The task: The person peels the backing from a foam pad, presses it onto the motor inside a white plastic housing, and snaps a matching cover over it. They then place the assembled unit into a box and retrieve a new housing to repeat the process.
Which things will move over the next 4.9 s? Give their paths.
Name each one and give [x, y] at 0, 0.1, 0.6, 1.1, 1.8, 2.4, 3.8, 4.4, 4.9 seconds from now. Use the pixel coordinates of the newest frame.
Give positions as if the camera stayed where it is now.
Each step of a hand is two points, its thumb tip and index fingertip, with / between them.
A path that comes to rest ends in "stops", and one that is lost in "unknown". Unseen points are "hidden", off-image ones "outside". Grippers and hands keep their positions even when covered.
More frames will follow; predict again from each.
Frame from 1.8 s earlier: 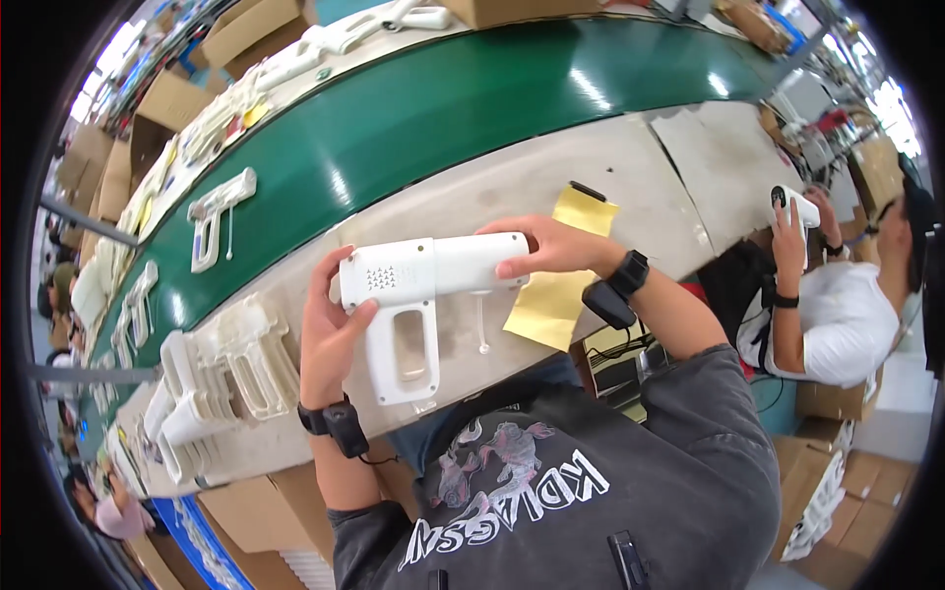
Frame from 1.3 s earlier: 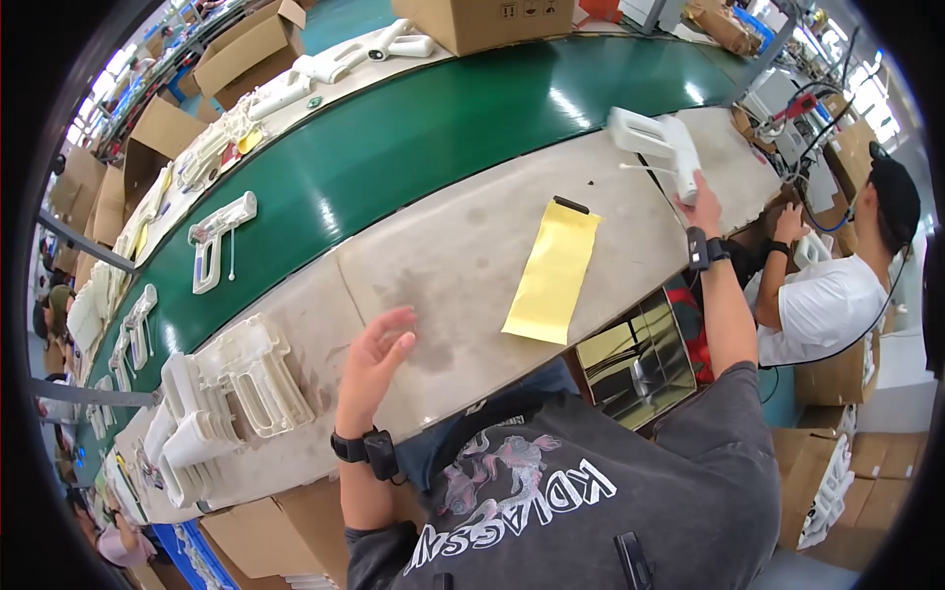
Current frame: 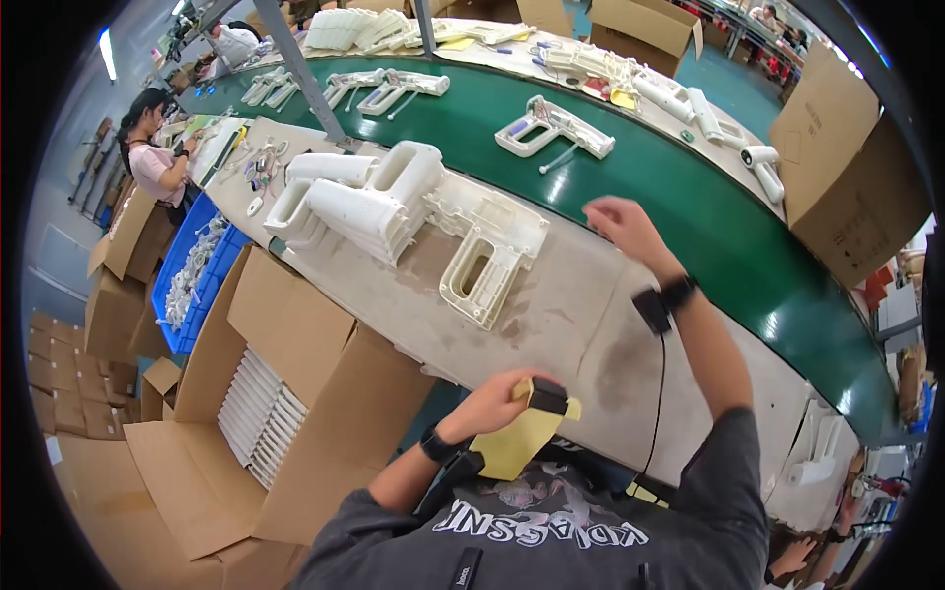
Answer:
yellow backing sheet with foam pads: [524, 428] [509, 428] [506, 426] [527, 406] [557, 423] [572, 407] [572, 410] [547, 420] [537, 410]
white housing with motor: [554, 128] [554, 128] [573, 132] [637, 308] [642, 352] stops
black foam pad: hidden hidden hidden hidden [590, 402] [595, 390] hidden [645, 333] [644, 336]
black foam pad: hidden hidden hidden hidden [564, 394] [569, 384] hidden [610, 360] [586, 377]
left hand: [540, 398]/[556, 382] [506, 403]/[529, 386] [504, 401]/[514, 389] [516, 375]/[528, 364] [565, 403]/[585, 388] [574, 410]/[585, 377] [568, 405]/[574, 390] [545, 420]/[549, 406] [534, 406]/[536, 392]
right hand: [591, 213]/[586, 212] [556, 174]/[554, 165] [554, 164]/[558, 154] [610, 391]/[615, 379] [602, 414]/[607, 388] [594, 400]/[600, 375] [629, 359]/[634, 338] [611, 377]/[608, 353] [597, 393]/[583, 373]

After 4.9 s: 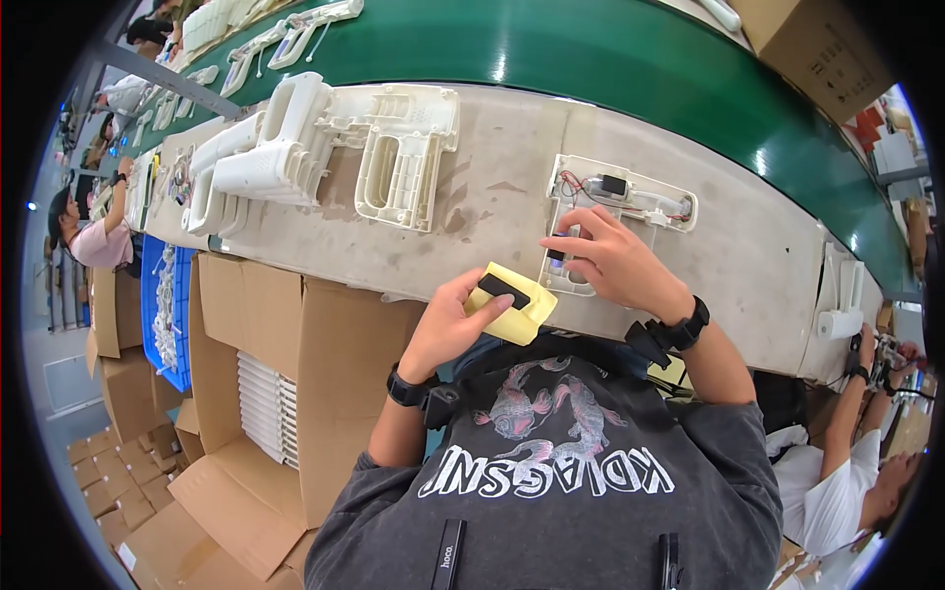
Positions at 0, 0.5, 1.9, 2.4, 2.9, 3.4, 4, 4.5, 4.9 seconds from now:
yellow backing sheet with foam pads: [514, 304] [546, 317] [558, 311] [557, 310] [566, 319] [700, 317] [693, 329] stops
white plastic cover: [402, 137] [402, 137] [402, 137] [402, 137] [402, 137] [398, 137] [595, 168] [611, 193] [613, 194]
left hand: [507, 301]/[507, 284] [534, 322]/[537, 301] [544, 312]/[542, 295] [544, 314]/[540, 296] [557, 331]/[558, 303] [432, 176]/[363, 134] [522, 230]/[575, 188] [571, 190]/[572, 137] [573, 199]/[580, 156]
right hand: [578, 267]/[552, 247] [560, 263]/[551, 213] [566, 256]/[568, 225] [564, 256]/[569, 228] [593, 322]/[588, 274] [742, 269]/[753, 246] [677, 231]/[703, 165] [682, 232]/[691, 183] [677, 231]/[683, 184]

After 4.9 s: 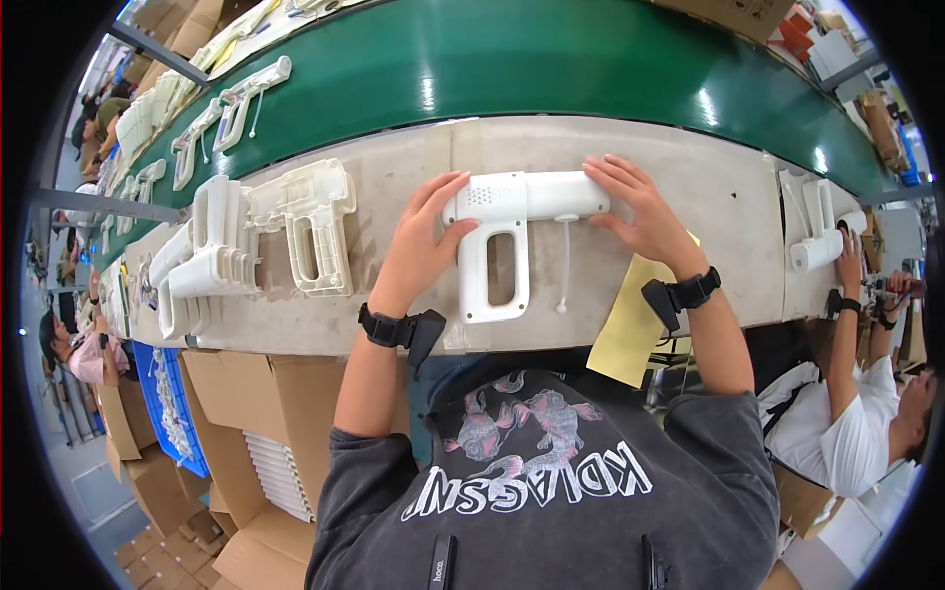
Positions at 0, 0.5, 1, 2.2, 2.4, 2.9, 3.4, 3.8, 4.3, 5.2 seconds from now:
yellow backing sheet with foam pads: [631, 322] [631, 322] [631, 322] [631, 322] [631, 322] [623, 300] [564, 284] [558, 276] [550, 281] [554, 270]
white housing with motor: [514, 217] [523, 220] [793, 182] [801, 218] [797, 210] stops
white plastic cover: [508, 206] [526, 208] [797, 170] [801, 214] [799, 205] stops
large cardboard box flap: [233, 394] [233, 394] [233, 394] [233, 394] [233, 394] [233, 394] [233, 394] [204, 398] [242, 381] [238, 395]
left hand: [475, 222]/[469, 178] [476, 227]/[469, 180] [470, 232]/[468, 192] [463, 293]/[468, 270] [422, 322]/[426, 300] [350, 362]/[355, 348] [287, 428]/[288, 419] [217, 422]/[214, 405] [276, 363]/[274, 353] [282, 452]/[280, 455]
right hand: [598, 216]/[590, 166] [603, 209]/[600, 160] [812, 242]/[810, 229] [807, 258]/[819, 269] [730, 233]/[745, 207] [653, 211]/[662, 177] [606, 178]/[617, 144] [608, 175]/[621, 143] [603, 182]/[615, 150] [601, 194]/[614, 165]

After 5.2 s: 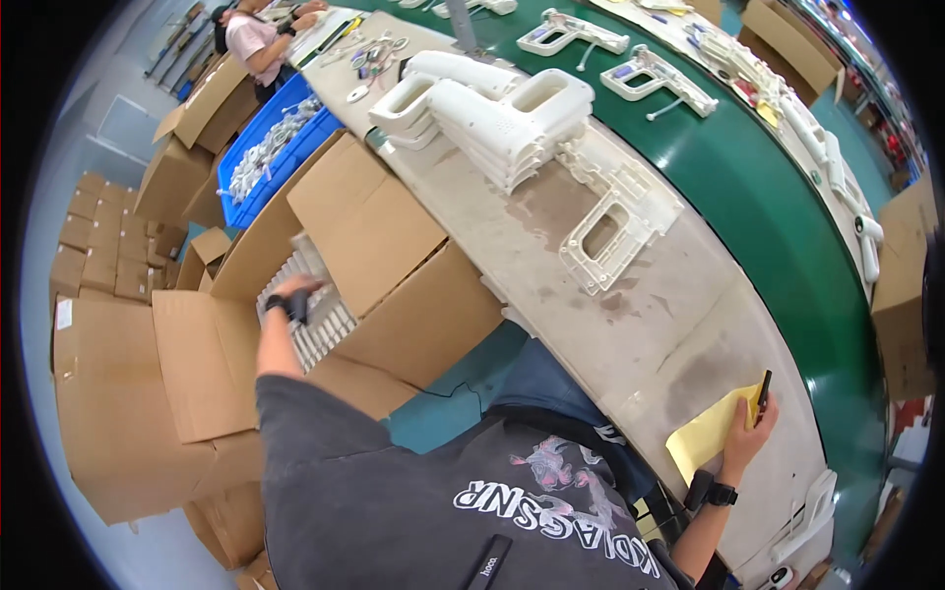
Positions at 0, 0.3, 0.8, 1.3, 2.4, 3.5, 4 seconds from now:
yellow backing sheet with foam pads: [715, 428] [713, 427] [706, 431] [708, 433] [735, 417] [748, 416] [747, 413]
white plastic cover: hidden [214, 243] [618, 176] [624, 210] stops
stack of white plastic covers: hidden hidden hidden hidden [293, 374] [292, 371] [247, 346]
left hand: [321, 288]/[314, 287] [217, 258]/[230, 282] [596, 175]/[568, 174] [612, 199]/[580, 199] [294, 358]/[296, 369] [294, 365]/[295, 371] [231, 367]/[238, 366]
right hand: [745, 401]/[766, 392] [745, 400]/[766, 391] [742, 399]/[760, 391] [743, 401]/[759, 393] [757, 388]/[768, 385] [771, 388]/[787, 394] [767, 390]/[786, 393]

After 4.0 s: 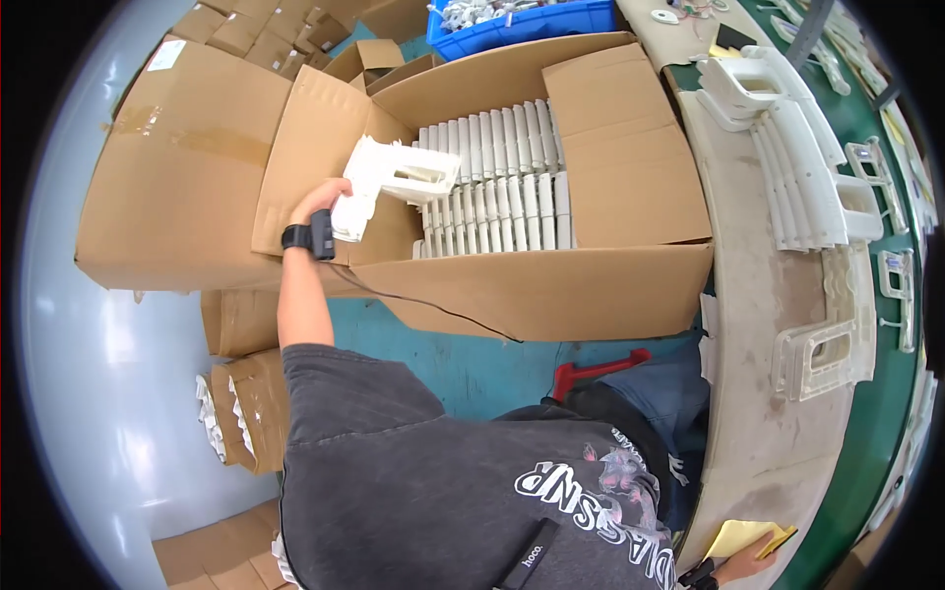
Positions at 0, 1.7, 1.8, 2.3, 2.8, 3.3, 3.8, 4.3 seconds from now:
yellow backing sheet with foam pads: [746, 537] [770, 541] stops
stack of white plastic covers: [384, 177] [784, 431] [753, 377] [757, 298] [774, 297] [783, 310] stops
left hand: [351, 189]/[359, 192] [758, 354]/[795, 310] [729, 287]/[742, 240] [715, 256]/[712, 249] [747, 271]/[725, 233] [560, 162]/[551, 144] [448, 223]/[422, 241] [445, 225]/[438, 237]
right hand: [772, 534]/[776, 546] [744, 521]/[751, 464] [711, 463]/[734, 423] [716, 358]/[736, 347] [718, 387]/[744, 345] [785, 437]/[799, 422] [778, 468]/[791, 457] [788, 466]/[795, 458]

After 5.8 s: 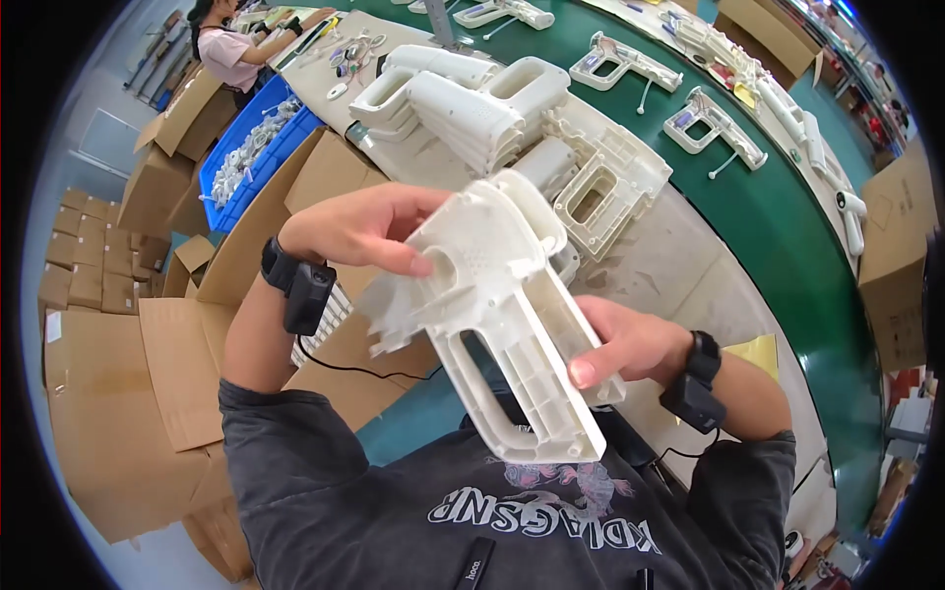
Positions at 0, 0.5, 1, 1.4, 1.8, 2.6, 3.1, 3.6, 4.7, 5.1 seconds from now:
stack of white plastic covers: [495, 295] [464, 250] [504, 158] [501, 178] [499, 173] [506, 171] [518, 184] [507, 184] stops
stack of white plastic covers: hidden hidden hidden hidden hidden hidden [277, 343] [304, 356] [243, 340] [337, 317]
left hand: [431, 273]/[477, 214] [430, 194]/[459, 134] [404, 153]/[409, 123] [430, 176]/[453, 171] [405, 175]/[452, 169] [415, 168]/[456, 167] [302, 253]/[306, 249] [308, 342]/[303, 364] [228, 352]/[227, 338] [267, 341]/[309, 274]
right hand: [563, 377]/[502, 329] [443, 386]/[402, 319] [529, 262]/[546, 234] [520, 254]/[535, 243] [502, 260]/[520, 246] [477, 248]/[518, 232] [532, 246]/[545, 193] [574, 388]/[568, 364] [569, 364]/[544, 328] [396, 228]/[395, 268]

